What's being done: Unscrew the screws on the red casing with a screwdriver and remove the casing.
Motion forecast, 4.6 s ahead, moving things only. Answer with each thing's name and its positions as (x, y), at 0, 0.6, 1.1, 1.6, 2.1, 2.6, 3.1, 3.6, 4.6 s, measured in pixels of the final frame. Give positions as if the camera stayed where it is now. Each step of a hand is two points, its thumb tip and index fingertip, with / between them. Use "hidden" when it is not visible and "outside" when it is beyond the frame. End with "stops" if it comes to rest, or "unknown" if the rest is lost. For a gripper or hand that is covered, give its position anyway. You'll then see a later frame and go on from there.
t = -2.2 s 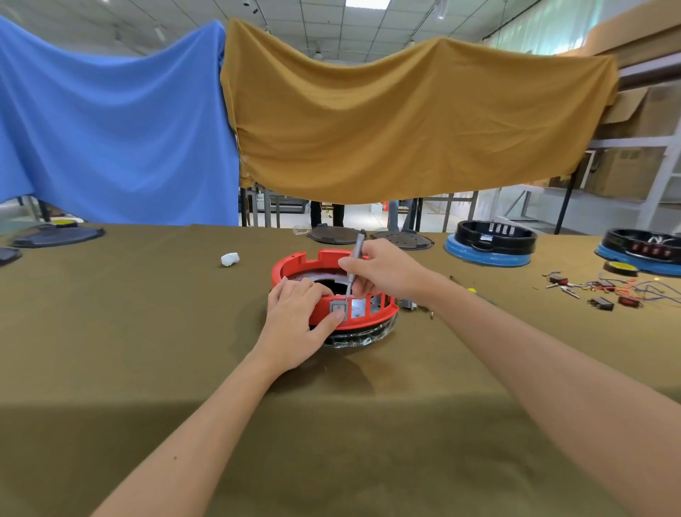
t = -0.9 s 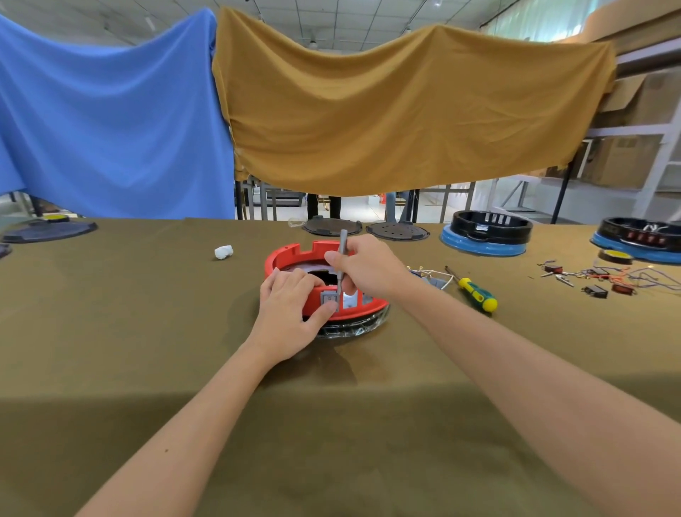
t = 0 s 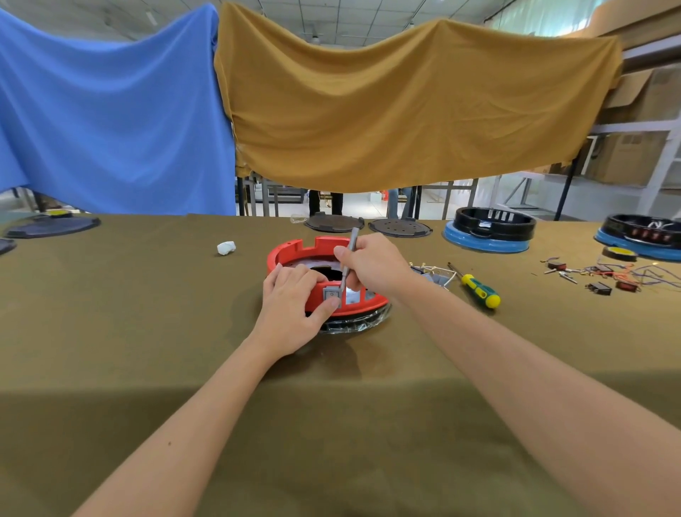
slim gray metal tool: (348, 260) (328, 249) (317, 256) (315, 263) (314, 266) (326, 247) (360, 252) (349, 260) (351, 259)
left hand: (336, 294)/(326, 283) (335, 294)/(323, 286) (338, 295)/(328, 280) (338, 295)/(329, 276) (338, 295)/(329, 275) (338, 297)/(325, 288) (338, 300)/(321, 293) (337, 303)/(319, 295) (335, 300)/(317, 289)
right hand: (337, 246)/(343, 266) (313, 245)/(321, 260) (313, 252)/(325, 264) (302, 262)/(326, 274) (313, 264)/(325, 281) (314, 240)/(327, 265) (348, 246)/(354, 267) (337, 250)/(344, 271) (337, 245)/(346, 270)

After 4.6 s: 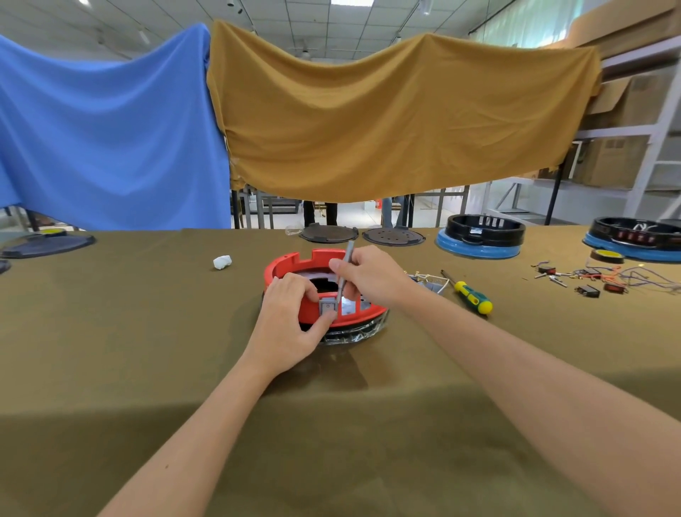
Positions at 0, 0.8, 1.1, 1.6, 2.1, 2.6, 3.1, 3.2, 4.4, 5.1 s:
red round casing with metal chassis: (326, 296) (327, 298) (329, 298) (328, 296) (319, 294) (321, 294) (322, 293) (324, 294) (323, 296) (327, 310)
slim gray metal tool: (345, 271) (311, 275) (316, 278) (361, 285) (350, 290) (388, 280) (426, 289) (440, 296) (402, 289) (434, 293)
small gray square switch: (328, 306) (328, 306) (328, 306) (336, 309) (338, 301) (348, 301) (393, 295) (404, 297) (458, 305) (458, 305)
left hand: (330, 312)/(313, 302) (342, 316)/(322, 289) (344, 320)/(321, 295) (343, 318)/(314, 305) (335, 318)/(319, 299) (344, 319)/(321, 297) (329, 306)/(322, 300) (330, 306)/(321, 301) (284, 284)/(271, 281) (256, 289)/(261, 273)
right hand: (331, 258)/(340, 282) (305, 273)/(322, 285) (301, 271)/(323, 290) (334, 283)/(344, 288) (330, 303)/(338, 283) (351, 294)/(368, 279) (394, 293)/(415, 285) (404, 293)/(425, 288) (407, 310)/(393, 294) (406, 281)/(419, 290)

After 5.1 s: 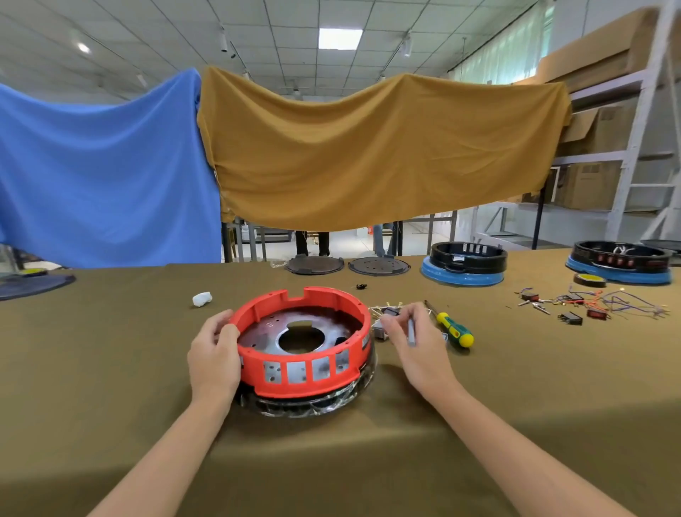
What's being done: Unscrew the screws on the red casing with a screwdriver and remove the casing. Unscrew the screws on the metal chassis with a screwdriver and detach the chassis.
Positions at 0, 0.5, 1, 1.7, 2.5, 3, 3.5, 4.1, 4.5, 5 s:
red round casing with metal chassis: (303, 350) (291, 306) (295, 285) (301, 296) (307, 293) (310, 307) (312, 307) (267, 290) (259, 291) (257, 293)
slim gray metal tool: (411, 329) (387, 294) (387, 304) (408, 262) (413, 283) (396, 270) (388, 258) (410, 273) (410, 309) (361, 308)
left hand: (229, 330)/(235, 312) (231, 323)/(218, 284) (222, 309)/(229, 308) (208, 305)/(250, 304) (250, 321)/(242, 298) (245, 312)/(239, 312) (249, 313)/(241, 299) (212, 332)/(206, 310) (214, 336)/(209, 315) (213, 338)/(204, 316)
right hand: (382, 318)/(395, 326) (357, 296)/(380, 293) (350, 291)/(374, 293) (369, 286)/(391, 265) (377, 301)/(399, 285) (363, 249)/(395, 267) (361, 246)/(390, 253) (399, 266)/(388, 279) (410, 304)/(402, 302) (357, 307)/(358, 307)

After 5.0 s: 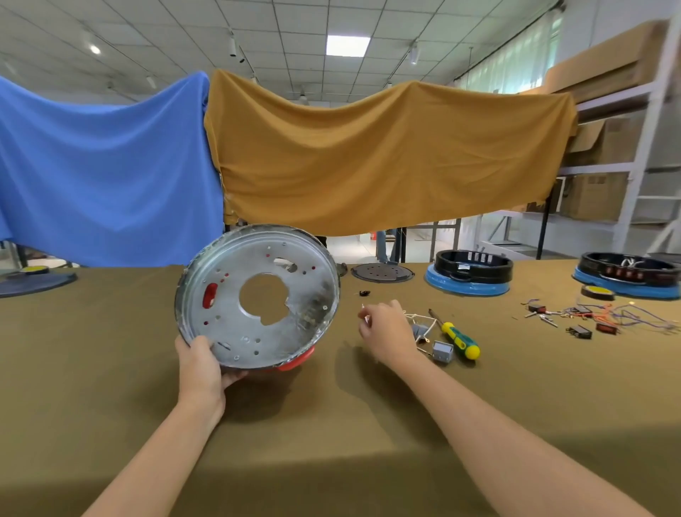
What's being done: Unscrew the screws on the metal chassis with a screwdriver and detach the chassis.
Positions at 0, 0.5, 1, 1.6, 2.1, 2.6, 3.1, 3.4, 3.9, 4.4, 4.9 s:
red round casing with metal chassis: (259, 297) (269, 304) (293, 313) (294, 314) (294, 314) (295, 315) (304, 359) (299, 378) stops
slim gray metal tool: (365, 316) (366, 337) (366, 337) (366, 337) (366, 337) (366, 337) hidden hidden hidden hidden hidden
yellow and green screwdriver: (456, 337) (456, 337) (456, 337) (453, 333) (472, 295) (369, 231) (335, 247) (332, 243) (304, 249) (307, 259) (299, 260)
left hand: (212, 343)/(204, 320) (217, 341)/(214, 318) (240, 326)/(233, 314) (252, 325)/(242, 307) (249, 326)/(241, 307) (232, 327)/(256, 327) (240, 312)/(244, 327) (247, 325)/(248, 338) (296, 345)/(297, 326) stops
right hand: (361, 315)/(362, 314) (391, 306)/(391, 296) (345, 335)/(351, 308) (457, 338)/(470, 331) (478, 296)/(478, 293) (373, 230)/(389, 225) (367, 219)/(381, 213) (357, 218)/(370, 207) (327, 228)/(336, 217) (328, 233)/(337, 224) (316, 232)/(326, 221)

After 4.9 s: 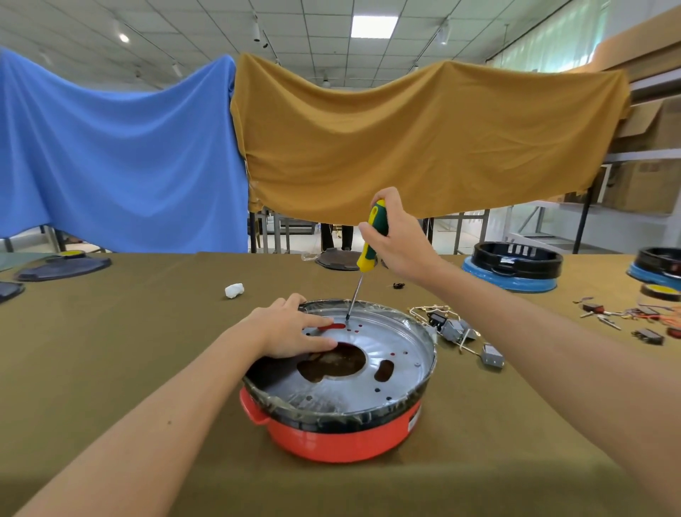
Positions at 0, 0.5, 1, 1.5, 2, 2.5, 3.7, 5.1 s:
yellow and green screwdriver: (369, 250) (343, 254) (346, 251) stops
right hand: (361, 219)/(371, 207) (320, 208)/(342, 210) (337, 228)/(334, 226) (359, 225)/(345, 222) (346, 222)/(341, 221) (339, 221)/(358, 217) (341, 224)/(316, 221) (340, 221)/(339, 216)

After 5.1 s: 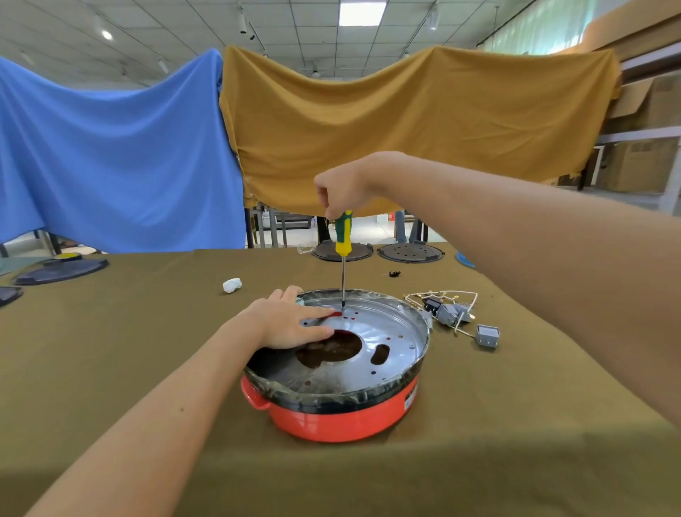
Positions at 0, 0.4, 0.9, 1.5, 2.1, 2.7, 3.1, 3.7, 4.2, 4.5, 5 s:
right hand: (332, 211)/(331, 206) (322, 202)/(343, 200) (316, 204)/(348, 206) (321, 207)/(326, 207) (312, 217)/(312, 209) (326, 219)/(320, 204) (323, 213)/(332, 204) (336, 218)/(325, 205) (319, 212)/(338, 203) (329, 217)/(335, 204) (328, 213)/(340, 205)

